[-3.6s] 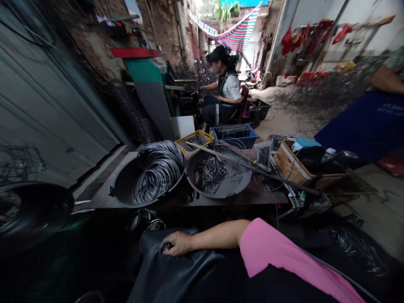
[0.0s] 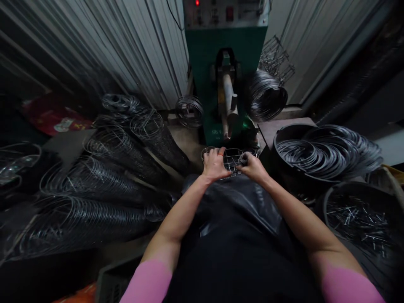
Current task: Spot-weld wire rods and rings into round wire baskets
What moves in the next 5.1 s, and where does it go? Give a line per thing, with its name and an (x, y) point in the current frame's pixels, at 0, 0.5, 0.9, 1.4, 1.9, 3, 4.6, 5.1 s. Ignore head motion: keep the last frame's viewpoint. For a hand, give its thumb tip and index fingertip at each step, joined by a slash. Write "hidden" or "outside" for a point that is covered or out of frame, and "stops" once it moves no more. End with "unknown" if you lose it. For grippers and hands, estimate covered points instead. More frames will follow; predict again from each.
round wire basket: (230, 162) (231, 165) (232, 164) (234, 164) (230, 163) (226, 150) (224, 144) (223, 153)
round wire grid jig: (232, 162) (233, 166) (234, 166) (236, 165) (232, 165) (226, 153) (225, 145) (225, 154)
bunch of short wire rods: (243, 160) (245, 170) (242, 171) (245, 171) (240, 171) (234, 149) (258, 169) (254, 176)
left hand: (231, 172)/(225, 149) (233, 175)/(227, 151) (233, 174)/(228, 153) (234, 176)/(230, 154) (232, 173)/(227, 150) (228, 153)/(224, 134) (220, 150)/(207, 135) (219, 161)/(211, 141)
right hand: (238, 167)/(240, 162) (242, 177)/(241, 168) (239, 173)/(237, 170) (239, 173)/(234, 171) (235, 174)/(231, 170) (231, 151)/(226, 150) (255, 164)/(256, 163) (248, 174)/(246, 174)

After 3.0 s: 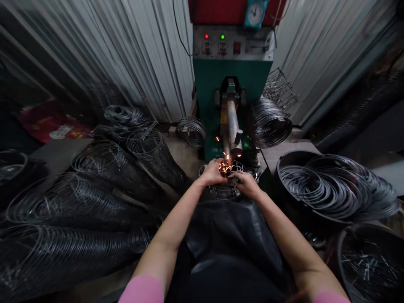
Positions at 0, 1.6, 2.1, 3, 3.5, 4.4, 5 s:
round wire basket: (226, 178) (224, 170) (223, 182) (229, 190) (228, 182) (227, 177) (228, 172)
round wire grid jig: (226, 183) (225, 171) (224, 183) (230, 192) (229, 183) (227, 180) (229, 174)
bunch of short wire rods: (235, 178) (260, 201) (257, 211) (240, 196) (236, 188) (235, 179) (250, 198)
left hand: (228, 182)/(224, 160) (219, 177)/(206, 158) (218, 191)/(210, 167) (229, 199)/(226, 173) (227, 191)/(224, 166) (228, 180)/(222, 158) (228, 175)/(220, 154)
right hand: (231, 180)/(226, 180) (258, 194)/(258, 194) (250, 210)/(247, 208) (234, 200)/(229, 196) (231, 190)/(226, 188) (232, 178)/(226, 177) (249, 197)/(250, 195)

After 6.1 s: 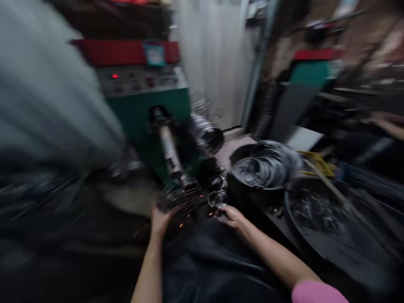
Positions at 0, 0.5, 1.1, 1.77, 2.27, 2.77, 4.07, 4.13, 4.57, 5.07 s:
round wire basket: hidden (179, 199) (186, 207) (189, 212) (186, 208) (183, 197) (187, 191) (188, 194) (188, 196) (184, 195)
round wire grid jig: hidden (183, 198) (188, 206) (192, 212) (188, 209) (185, 200) (190, 191) (190, 195) (190, 197) (186, 198)
bunch of short wire rods: (220, 213) (223, 214) (226, 216) (199, 212) (195, 210) (191, 196) (226, 215) (226, 219) (227, 220) (193, 174)

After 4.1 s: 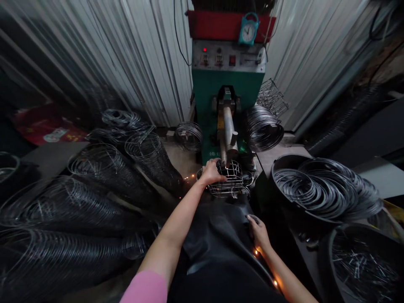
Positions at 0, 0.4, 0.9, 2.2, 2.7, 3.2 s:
round wire basket: (226, 178) (226, 182) (224, 176) (145, 233) (132, 236) (134, 233)
round wire grid jig: (228, 180) (228, 182) (224, 182) (218, 184) (209, 192) (206, 197)
bunch of short wire rods: (253, 220) (253, 221) (238, 163) (230, 176) (226, 184) (223, 190)
left hand: (225, 178)/(219, 159) (226, 182)/(220, 162) (221, 161)/(216, 165) (140, 221)/(147, 217) (141, 241)/(141, 242) (153, 241)/(151, 241)
right hand: (247, 214)/(246, 216) (246, 217)/(245, 218) (233, 164)/(232, 165) (220, 177)/(224, 180) (217, 188)/(220, 188) (213, 191)/(219, 194)

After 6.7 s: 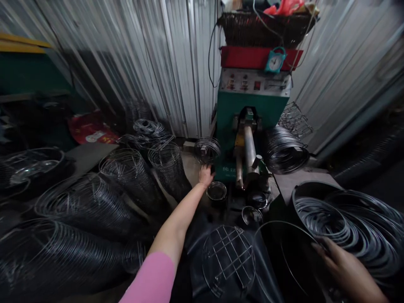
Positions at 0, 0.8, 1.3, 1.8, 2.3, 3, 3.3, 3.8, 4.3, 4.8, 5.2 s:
large wire ring: (287, 263) (306, 269) (242, 260) (231, 262) stops
small wire ring with crossbar: hidden (200, 163) hidden hidden hidden (187, 255) (186, 256) (185, 255) (195, 258) (194, 257) (192, 260)
bunch of short wire rods: (323, 247) (328, 257) (271, 239) (261, 256) (261, 254) (260, 256) (260, 268) (257, 266) (262, 255) (262, 255) (260, 252)
left hand: (213, 172)/(211, 165) (208, 166)/(206, 161) (196, 243)/(198, 238) (208, 241)/(211, 245) (207, 259)/(209, 240) (205, 269)/(209, 244) outside/(205, 242) (220, 300)/(205, 245) (209, 249)/(208, 237) (209, 263)/(209, 240) (207, 262)/(209, 241)
right hand: (314, 245)/(313, 242) (319, 252)/(313, 246) (262, 238)/(259, 234) (253, 251)/(253, 251) (253, 251)/(251, 244) (252, 260)/(248, 248) (254, 283)/(248, 251) (250, 282)/(249, 245) (253, 250)/(251, 244) (252, 250)/(249, 242) (252, 249)/(247, 240)

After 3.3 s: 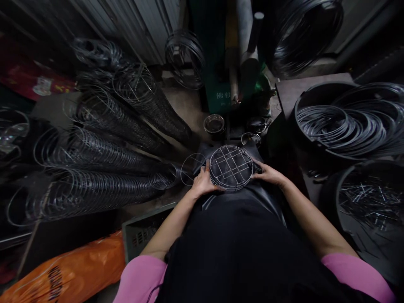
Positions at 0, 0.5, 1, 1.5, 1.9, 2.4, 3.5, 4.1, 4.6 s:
small wire ring with crossbar: (194, 170) (194, 170) (202, 169) (201, 170) (200, 172) (201, 170) (223, 143) (230, 164) (232, 164)
bunch of short wire rods: (258, 167) (255, 168) (259, 159) (260, 159) (258, 157) (258, 159) (259, 158) (253, 152) (254, 152)
left hand: (224, 190)/(209, 160) (226, 189)/(209, 161) (212, 161)/(210, 156) (214, 171)/(212, 158) (213, 171)/(212, 158) (223, 188)/(212, 161) (201, 147)/(204, 144) (217, 163)/(213, 151) (216, 165)/(214, 155)
right hand: (251, 177)/(247, 159) (249, 177)/(248, 156) (251, 157)/(250, 154) (251, 157)/(248, 153) (251, 157)/(246, 152) (250, 159)/(247, 154) (249, 154)/(247, 152) (248, 150)/(243, 145) (248, 151)/(244, 147)

